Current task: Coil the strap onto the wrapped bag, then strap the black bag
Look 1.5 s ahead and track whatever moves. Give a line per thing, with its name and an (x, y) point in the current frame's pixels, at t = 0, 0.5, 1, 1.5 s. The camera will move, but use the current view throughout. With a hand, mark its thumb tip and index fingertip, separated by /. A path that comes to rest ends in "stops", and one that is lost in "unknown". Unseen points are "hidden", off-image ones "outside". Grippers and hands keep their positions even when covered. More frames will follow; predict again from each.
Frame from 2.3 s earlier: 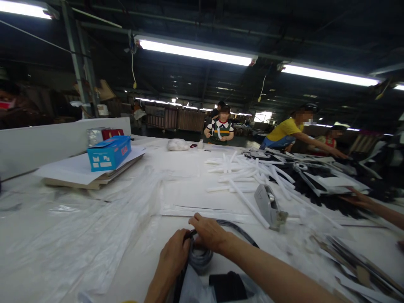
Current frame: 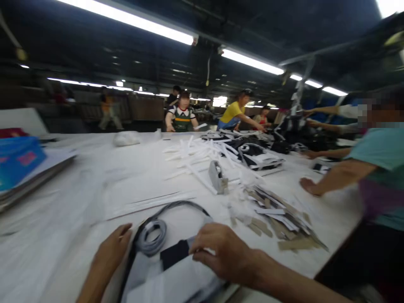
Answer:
coiled grey and black strap: (152, 237) (147, 244) (141, 254) (143, 252)
right hand: (191, 258)/(189, 256) (158, 231)/(156, 228) (147, 238)/(145, 238) (148, 237)/(146, 236)

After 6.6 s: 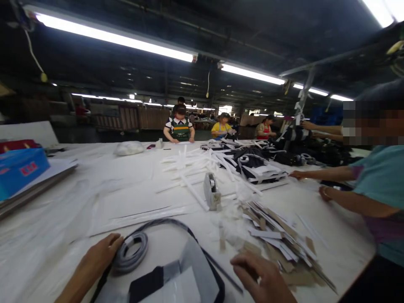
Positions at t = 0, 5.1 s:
left hand: (119, 236)/(120, 240) (132, 237)/(130, 230)

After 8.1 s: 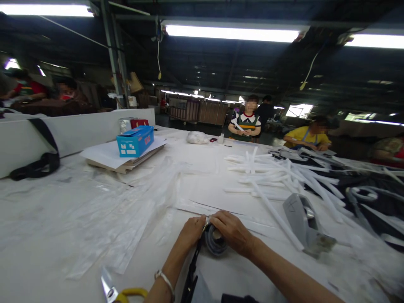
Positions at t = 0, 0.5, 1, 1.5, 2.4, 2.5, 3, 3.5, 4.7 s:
coiled grey and black strap: (215, 240) (220, 240) (217, 242) (216, 243) (219, 249) (219, 248) (219, 248) (219, 248) (216, 249)
small brown paper strip: (208, 219) (215, 210) (218, 210) (214, 213) (214, 223) (215, 222) (216, 218) (214, 219) (213, 226)
left hand: (208, 218)/(205, 226) (219, 219)/(215, 222) (216, 220)/(213, 220) (218, 221)/(213, 224) (214, 231)/(211, 225) (213, 231)/(209, 223) (215, 232)/(215, 228) (214, 232)/(215, 228) (215, 232)/(211, 226)
right hand: (214, 227)/(210, 225) (219, 226)/(211, 221) (218, 228)/(210, 221) (216, 231)/(210, 226) (215, 228)/(217, 224) (215, 227)/(218, 224) (215, 227)/(220, 223) (213, 225)/(215, 223) (216, 231)/(211, 231)

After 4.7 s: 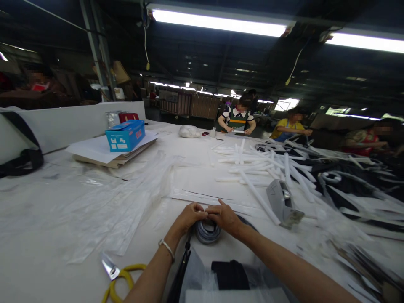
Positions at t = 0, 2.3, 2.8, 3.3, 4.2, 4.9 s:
left hand: (206, 216)/(202, 211) (203, 210)/(200, 207) (202, 211)/(199, 208) (201, 213)/(199, 208) (203, 214)/(200, 207) (201, 195)/(200, 189)
right hand: (208, 215)/(203, 215) (210, 204)/(211, 209) (205, 207)/(206, 213) (206, 212)/(206, 218) (207, 214)/(210, 210) (251, 237)/(242, 209)

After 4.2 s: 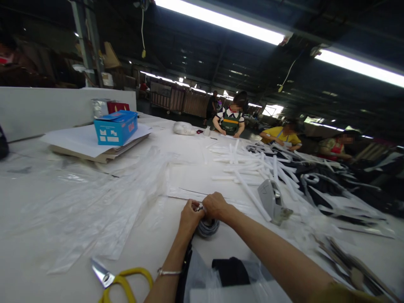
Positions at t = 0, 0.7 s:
coiled grey and black strap: (207, 224) (216, 223)
left hand: (201, 213)/(198, 206) (201, 195)/(199, 188)
right hand: (205, 214)/(207, 209) (256, 236)/(245, 209)

